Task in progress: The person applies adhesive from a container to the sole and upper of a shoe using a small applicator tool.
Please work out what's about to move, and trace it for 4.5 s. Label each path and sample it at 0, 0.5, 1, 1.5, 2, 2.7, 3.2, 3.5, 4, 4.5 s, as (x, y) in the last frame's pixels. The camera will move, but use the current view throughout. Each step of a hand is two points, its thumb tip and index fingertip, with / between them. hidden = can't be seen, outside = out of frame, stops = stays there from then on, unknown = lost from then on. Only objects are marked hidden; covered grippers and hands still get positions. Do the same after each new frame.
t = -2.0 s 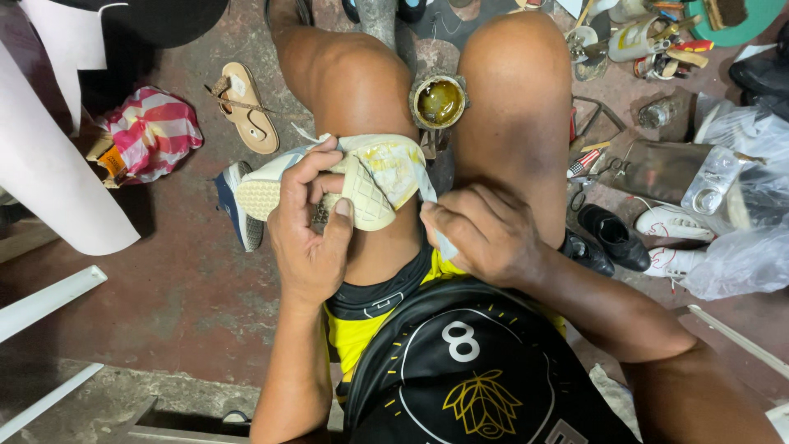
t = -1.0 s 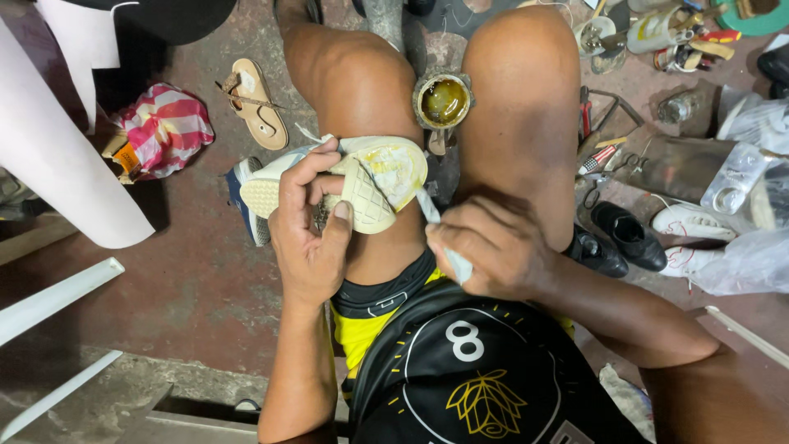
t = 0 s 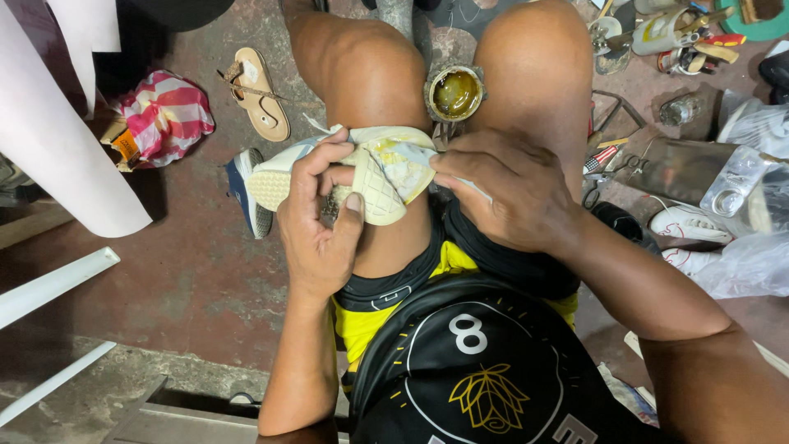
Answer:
white sneaker with peeled cream sole: (349, 170) (350, 171) (351, 168) (353, 176) (355, 174) (360, 170) (362, 170) (361, 168) (362, 168) (368, 165)
pale blue flat glue applicator: (444, 170) (441, 177) (501, 186) (475, 90) (509, 77) (468, 148) (438, 198) (415, 200) (456, 196) (433, 202)
left hand: (355, 193)/(341, 148) (354, 194)/(339, 146) (348, 194)/(337, 153) (345, 203)/(330, 157) (340, 202)/(333, 157) (332, 195)/(325, 152) (346, 195)/(334, 154) (346, 192)/(344, 151) (345, 192)/(348, 155) (345, 193)/(357, 169)
right hand: (441, 181)/(439, 160) (463, 201)/(453, 185) (502, 196)/(506, 172) (491, 130)/(460, 103) (536, 73)/(523, 65) (704, 84)/(672, 83) (465, 221)/(449, 199) (449, 223)/(432, 205) (471, 206)/(471, 184) (456, 212)/(452, 195)

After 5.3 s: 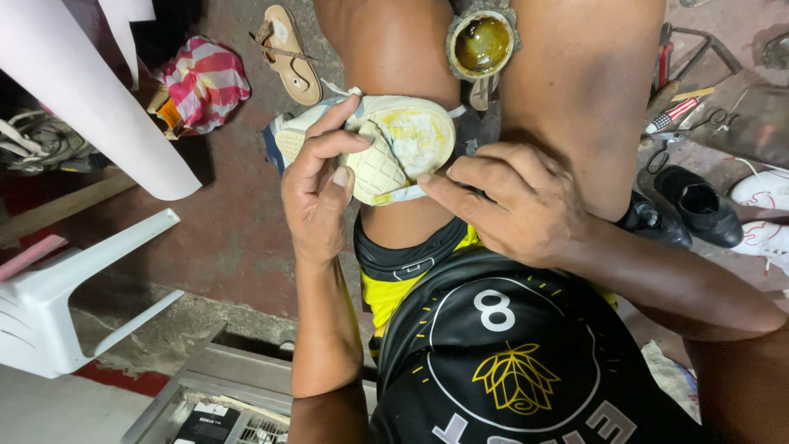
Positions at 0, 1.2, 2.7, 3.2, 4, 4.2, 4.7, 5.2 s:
white sneaker with peeled cream sole: (370, 143) (373, 143) (365, 144) (365, 146) (362, 149) (360, 153) (360, 147) (353, 150)
pale blue flat glue applicator: (417, 192) (436, 194) (431, 208) (423, 204) (572, 64) (516, 50) (474, 59) (606, 123)
left hand: (345, 171)/(361, 144) (345, 169)/(361, 143) (350, 171)/(364, 138) (354, 175)/(355, 131) (347, 183)/(344, 136) (349, 187)/(344, 137) (352, 179)/(348, 130) (350, 185)/(338, 134)
right hand: (465, 200)/(426, 179) (469, 209)/(435, 191) (462, 239)/(417, 201) (462, 233)/(410, 199) (552, 100)/(576, 49) (501, 75)/(526, 29) (481, 71)/(485, 41) (599, 138)/(594, 98)

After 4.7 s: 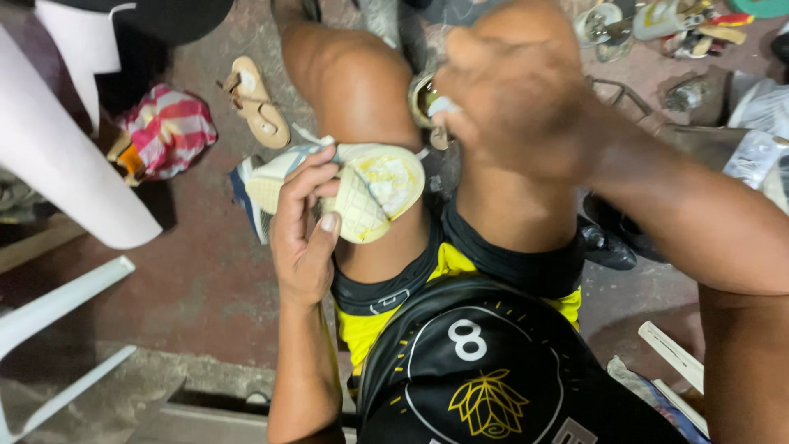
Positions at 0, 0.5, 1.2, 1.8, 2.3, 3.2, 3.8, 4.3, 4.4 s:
pale blue flat glue applicator: (441, 107) (557, 160) (413, 201) (412, 193) (419, 202) (393, 194) (389, 204) (492, 186) (526, 138)
right hand: (448, 117)/(450, 92) (552, 173)/(545, 140) (419, 220)/(423, 186) (419, 212)/(424, 178) (427, 220)/(429, 185) (428, 214)/(417, 188) (425, 230)/(409, 201) (499, 206)/(522, 165) (518, 163)/(554, 128)

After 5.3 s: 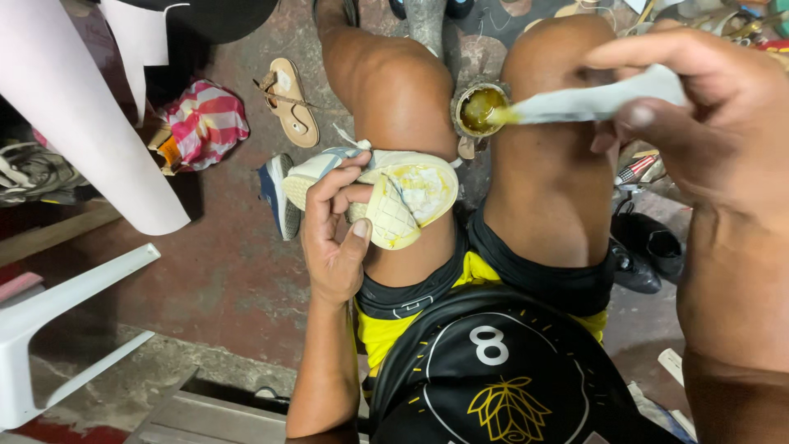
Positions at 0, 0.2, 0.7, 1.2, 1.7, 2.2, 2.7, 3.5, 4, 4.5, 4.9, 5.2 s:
pale blue flat glue applicator: (592, 102) (715, 113) (422, 211) (462, 194) (437, 200) (440, 195) (422, 201) (422, 231) (503, 187) (526, 151) (543, 125) (752, 148)
right hand: (614, 107)/(603, 72) (682, 143)/(699, 98) (460, 226)/(445, 200) (472, 212)/(470, 180) (458, 222)/(450, 193) (469, 217)/(460, 183) (455, 230)/(444, 197) (473, 261)/(445, 223) (539, 206)/(536, 178) (488, 139)/(474, 118) (576, 126)/(576, 107) (774, 180)/(715, 167)

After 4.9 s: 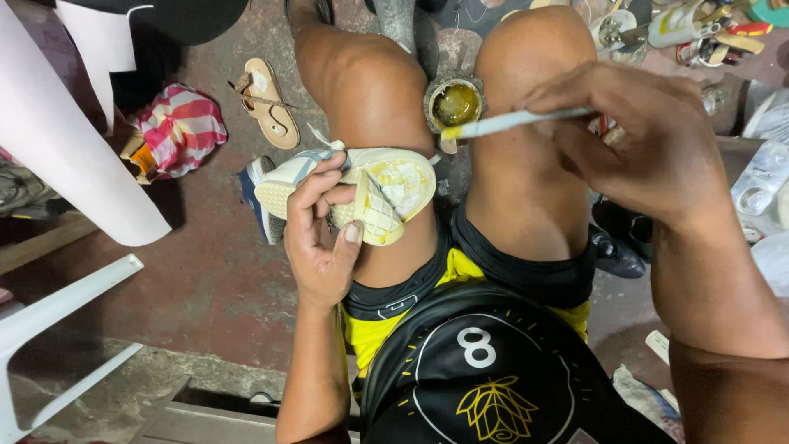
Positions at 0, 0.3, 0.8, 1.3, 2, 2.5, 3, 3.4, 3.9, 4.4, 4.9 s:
pale blue flat glue applicator: (515, 121) (727, 137) (562, 135) (500, 180) (426, 233) (439, 215) (422, 235) (408, 224) (418, 237) (437, 229) (419, 235)
left hand: (359, 219)/(332, 176) (355, 217)/(331, 173) (357, 215)/(333, 170) (362, 212)/(331, 162) (361, 219)/(335, 173) (366, 216)/(336, 171) (366, 214)/(339, 173) (370, 218)/(343, 174) (374, 217)/(339, 170) (374, 214)/(338, 165) (388, 206)/(347, 153)
right hand: (549, 121)/(547, 102) (750, 169)/(690, 157) (577, 142)/(575, 121) (581, 185)/(584, 162) (462, 236)/(458, 225) (471, 224)/(465, 216) (456, 249)/(436, 243) (448, 240)/(424, 230) (465, 262)/(436, 251) (472, 246)/(457, 241) (455, 248)/(434, 244)

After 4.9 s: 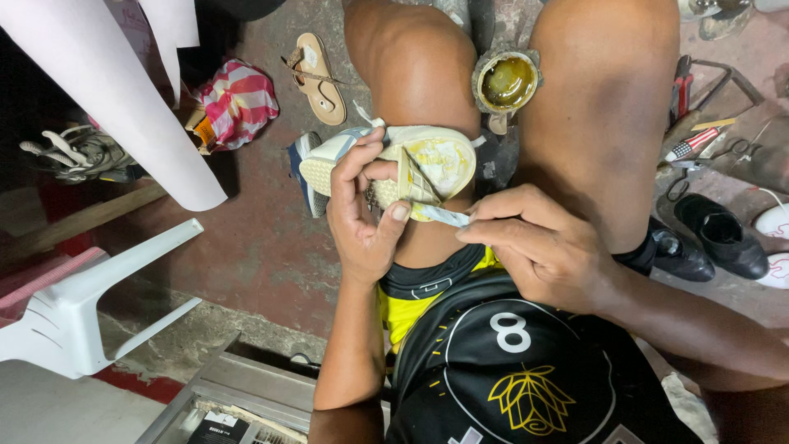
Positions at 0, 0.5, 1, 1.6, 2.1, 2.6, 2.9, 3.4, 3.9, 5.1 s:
white sneaker with peeled cream sole: (392, 166) (388, 170) (386, 174) (392, 177) (386, 180) (385, 180) (385, 181) (385, 179) (384, 176) (386, 185)
pale blue flat glue applicator: (449, 217) (486, 185) (455, 185) (456, 176) (579, 164) (501, 80) (566, 68) (526, 181) (467, 174) (505, 157)
left hand: (419, 185)/(380, 128) (411, 204)/(377, 155) (426, 199)/(384, 141) (420, 205)/(390, 148) (401, 225)/(380, 178) (398, 228)/(372, 178) (397, 227)/(375, 180) (401, 229)/(378, 181) (404, 224)/(377, 175) (417, 229)/(385, 180)
right hand: (486, 233)/(464, 226) (497, 199)/(484, 174) (469, 200)/(456, 174) (490, 194)/(473, 173) (590, 172)/(610, 141) (509, 101)/(502, 80) (576, 69)/(580, 43) (535, 200)/(545, 173) (471, 184)/(479, 169) (506, 165)/(526, 151)

